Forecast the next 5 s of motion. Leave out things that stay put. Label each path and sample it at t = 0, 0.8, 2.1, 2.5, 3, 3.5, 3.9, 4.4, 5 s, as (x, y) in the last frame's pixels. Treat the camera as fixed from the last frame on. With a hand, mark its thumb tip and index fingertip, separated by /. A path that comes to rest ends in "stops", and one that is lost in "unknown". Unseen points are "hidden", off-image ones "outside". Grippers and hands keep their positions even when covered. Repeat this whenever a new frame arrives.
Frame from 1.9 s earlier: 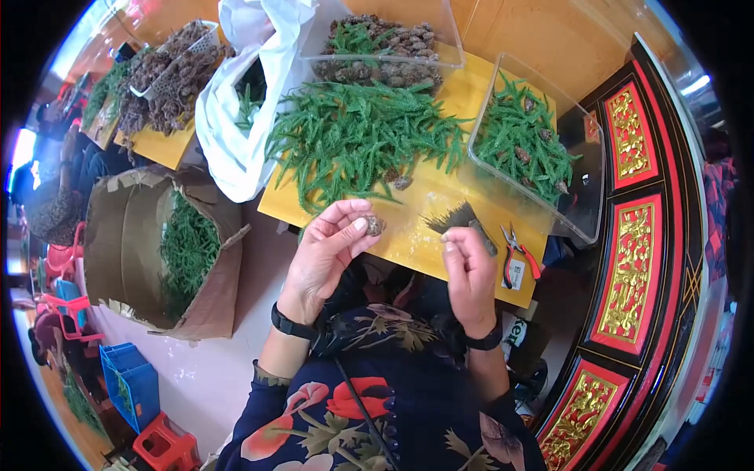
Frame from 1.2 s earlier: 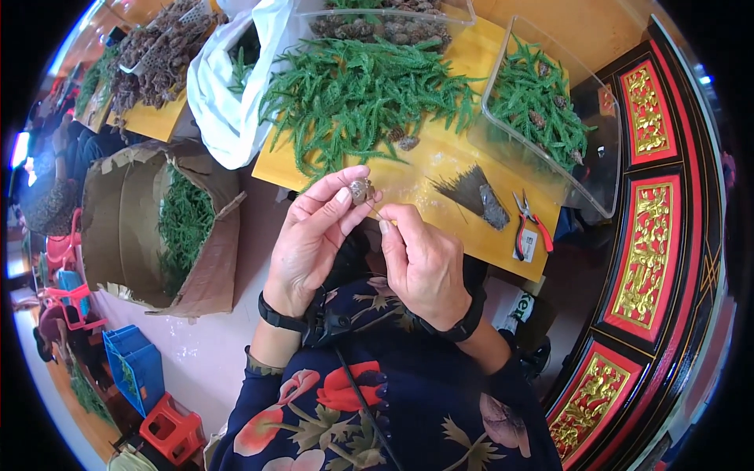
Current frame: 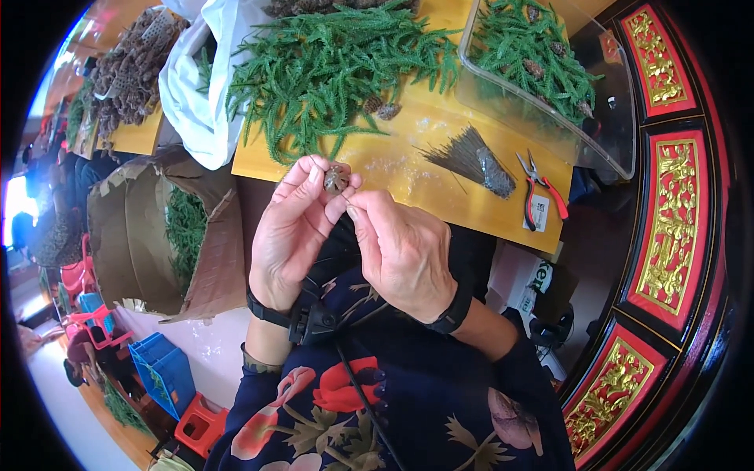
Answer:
small brown pine cone: (336, 180) (356, 207) (371, 229) (385, 217) hidden hidden hidden (395, 156) (391, 171)
thin piece of wire: (345, 199) (344, 196) (370, 193) hidden hidden hidden hidden hidden (393, 162)
left hand: (309, 172)/(322, 165) (328, 195)/(346, 190) (367, 213)/(361, 184) (383, 204)/(389, 194) (402, 192)/(406, 201) (417, 170)/(423, 184) (412, 160)/(423, 176) (405, 165)/(404, 160) (382, 179)/(393, 188)
right hand: (356, 211)/(359, 204) (397, 199)/(397, 196) (378, 207)/(374, 206) (390, 196)/(389, 204) (416, 190)/(421, 192) (444, 170)/(449, 165) (443, 171)/(435, 160) (428, 158)/(425, 143) (421, 176)/(401, 167)

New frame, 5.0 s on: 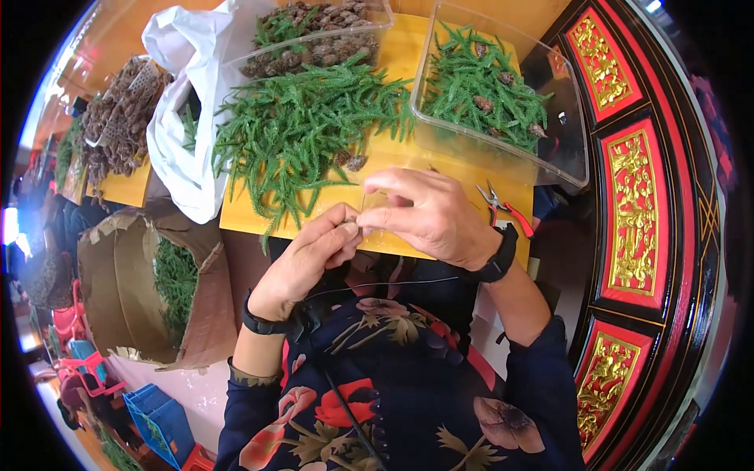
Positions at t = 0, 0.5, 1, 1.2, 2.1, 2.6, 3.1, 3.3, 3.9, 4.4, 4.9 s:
small brown pine cone: (362, 217) (361, 226) (388, 235) (400, 235) (418, 231) (402, 255) (395, 261) (400, 259) (438, 261) (439, 251) (417, 263)
thin piece of wire: (362, 210) (381, 213) (397, 216) (406, 218) hidden hidden hidden hidden hidden hidden (426, 232)
green artificial pine sprig: hidden hidden hidden hidden (275, 154) (353, 194) (384, 221) (383, 224) (363, 222) (360, 234) (345, 235)
left hand: (353, 226)/(364, 232) (364, 229)/(364, 220) (398, 235)/(385, 199) (405, 241)/(392, 202) (263, 170)/(262, 163) (327, 207)/(333, 195) (359, 233)/(363, 211) (365, 239)/(359, 208) (348, 227)/(343, 218) (340, 219)/(336, 219) (338, 221)/(346, 214)
right hand: (387, 219)/(368, 213) (381, 221)/(380, 210) (405, 223)/(399, 221) (412, 223)/(405, 223) (437, 218)/(431, 218) (421, 233)/(416, 231) (404, 244)/(401, 239) (414, 238)/(407, 237) (448, 235)/(437, 239) (450, 228)/(441, 231) (429, 238)/(419, 239)

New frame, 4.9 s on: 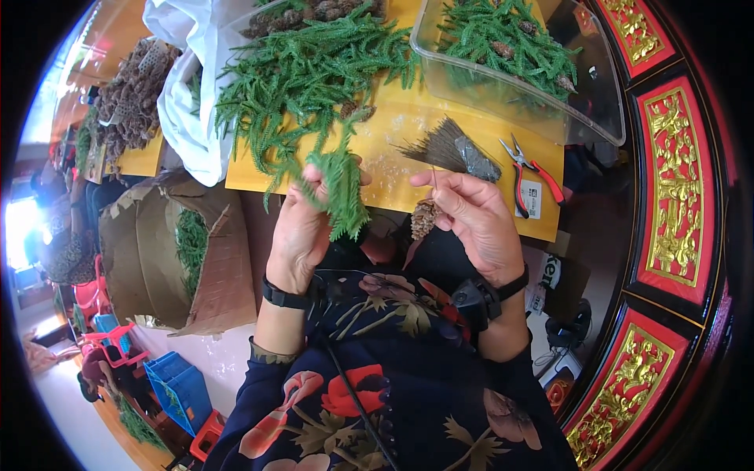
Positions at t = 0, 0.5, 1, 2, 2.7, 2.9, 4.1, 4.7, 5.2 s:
small brown pine cone: (423, 219) (383, 254) (444, 199) (394, 227) (417, 218) (418, 216) (440, 199) (435, 200) (418, 208)
thin piece of wire: (434, 183) (449, 174) (465, 165) hidden hidden hidden (450, 163) hidden hidden
green artificial pine sprig: (341, 186) (348, 210) (383, 185) (393, 167) (409, 176) (408, 176) (373, 191) (383, 165) (400, 170)
left hand: (332, 170)/(343, 163) (352, 190)/(379, 179) (360, 176)/(357, 149) (376, 191)/(372, 175) (387, 194)/(388, 170) (382, 191)/(384, 168) (356, 176)/(356, 166) (350, 187)/(362, 175) (371, 204)/(389, 185)
right hand: (437, 190)/(425, 190) (393, 230)/(390, 229) (459, 184)/(454, 182) (404, 218)/(409, 213) (431, 192)/(421, 191) (437, 188)/(422, 187) (459, 175)/(443, 176) (453, 175)/(438, 178) (441, 184)/(431, 182)

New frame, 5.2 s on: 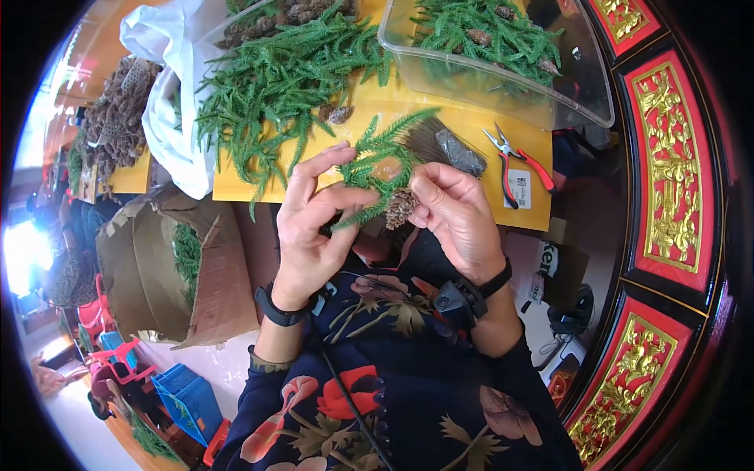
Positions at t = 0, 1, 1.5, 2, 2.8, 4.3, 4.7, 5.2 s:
small brown pine cone: (399, 208) (410, 215) (456, 210) (383, 326) hidden hidden hidden (372, 355)
green artificial pine sprig: (377, 171) (375, 218) (397, 230) (376, 290) (378, 347) (367, 350) stops
left hand: (352, 207)/(367, 187) (349, 221)/(353, 199) (386, 234)/(382, 221) (365, 280)/(364, 268) (364, 343)/(375, 335) (367, 347)/(372, 338) stops
right hand: (420, 182)/(411, 180) (418, 198)/(396, 200) (468, 203)/(445, 201) (394, 313)/(397, 312) (391, 348)/(396, 351) (372, 355)/(394, 357) (372, 354)/(397, 346) (382, 358)/(397, 339)

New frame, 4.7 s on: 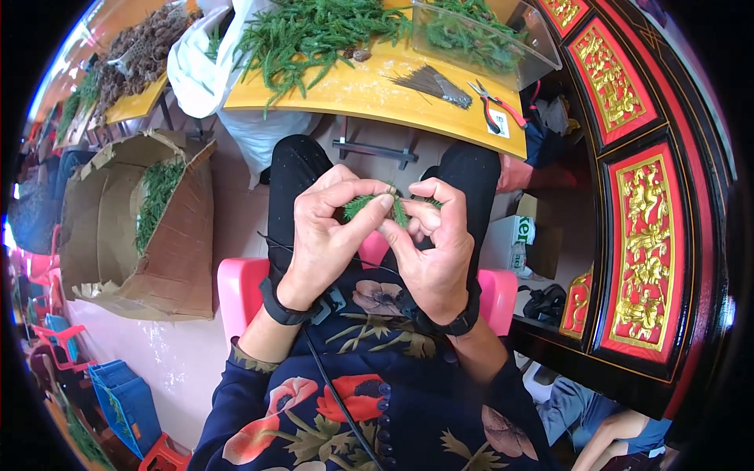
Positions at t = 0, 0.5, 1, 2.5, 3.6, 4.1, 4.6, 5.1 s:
small brown pine cone: hidden (383, 221) (371, 245) (349, 232) (353, 236) (336, 227) (352, 224) (334, 212)
thin piece of wire: (392, 188) (387, 189) (387, 203) (374, 202) (372, 194) (368, 195) (364, 177) (348, 168)
green artificial pine sprig: (379, 208) (372, 212) (383, 239) (355, 246) (366, 241) (355, 244) (363, 220) (356, 218)
left hand: (384, 203)/(384, 191) (380, 203)/(380, 193) (379, 212)/(385, 212) (365, 204)/(375, 214) (361, 201)/(368, 211) (356, 196)/(362, 214) (354, 189)/(360, 199) (334, 172)/(350, 181)
right hand: (381, 224)/(419, 189) (395, 226)/(418, 182) (401, 200)/(394, 193) (394, 200)/(386, 187) (391, 203)/(389, 183) (399, 201)/(377, 189) (452, 114)/(473, 104) (486, 127)/(505, 112)

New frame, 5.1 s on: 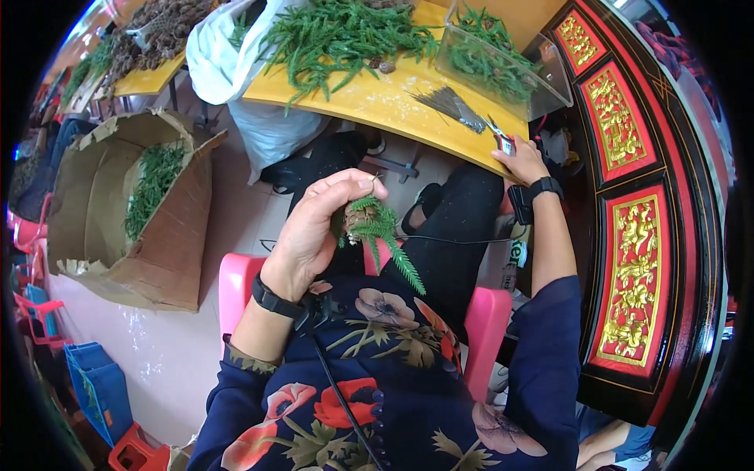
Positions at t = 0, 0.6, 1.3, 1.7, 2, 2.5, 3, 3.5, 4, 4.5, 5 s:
small brown pine cone: (357, 220) (335, 222) (331, 227) (340, 222) (327, 218) (346, 224) (359, 216) hidden hidden hidden hidden
thin piece of wire: (376, 179) hidden hidden hidden hidden hidden (373, 166) (366, 158) (363, 160) (360, 147) (356, 149)
green artificial pine sprig: (378, 228) (371, 245) (368, 256) (363, 225) (363, 231) (370, 225) (375, 217) (362, 199) (358, 199) (363, 194) (352, 190)
red and black needle-nose pliers: (501, 138) (440, 180) (411, 192) (408, 191) (409, 187) (411, 188) (416, 184) (410, 191) (407, 191) (403, 179) (397, 179)
left hand: (363, 181)/(376, 191) (357, 184)/(351, 218) (361, 194)/(350, 226) (349, 178)/(354, 205) (344, 174)/(349, 203) (358, 179)/(363, 200) (371, 185)/(381, 189) (365, 181)/(369, 173) (361, 180)/(362, 170) (358, 176)/(367, 168) (349, 176)/(353, 161)
right hand: (493, 152)/(512, 140) (440, 186)/(441, 170) (421, 189)/(411, 171) (411, 212)/(407, 197) (410, 210)/(404, 194) (419, 207)/(416, 190) (416, 207)/(422, 203) (416, 211)/(420, 201) (411, 211)/(416, 203) (407, 199)/(415, 190) (400, 202)/(408, 195)

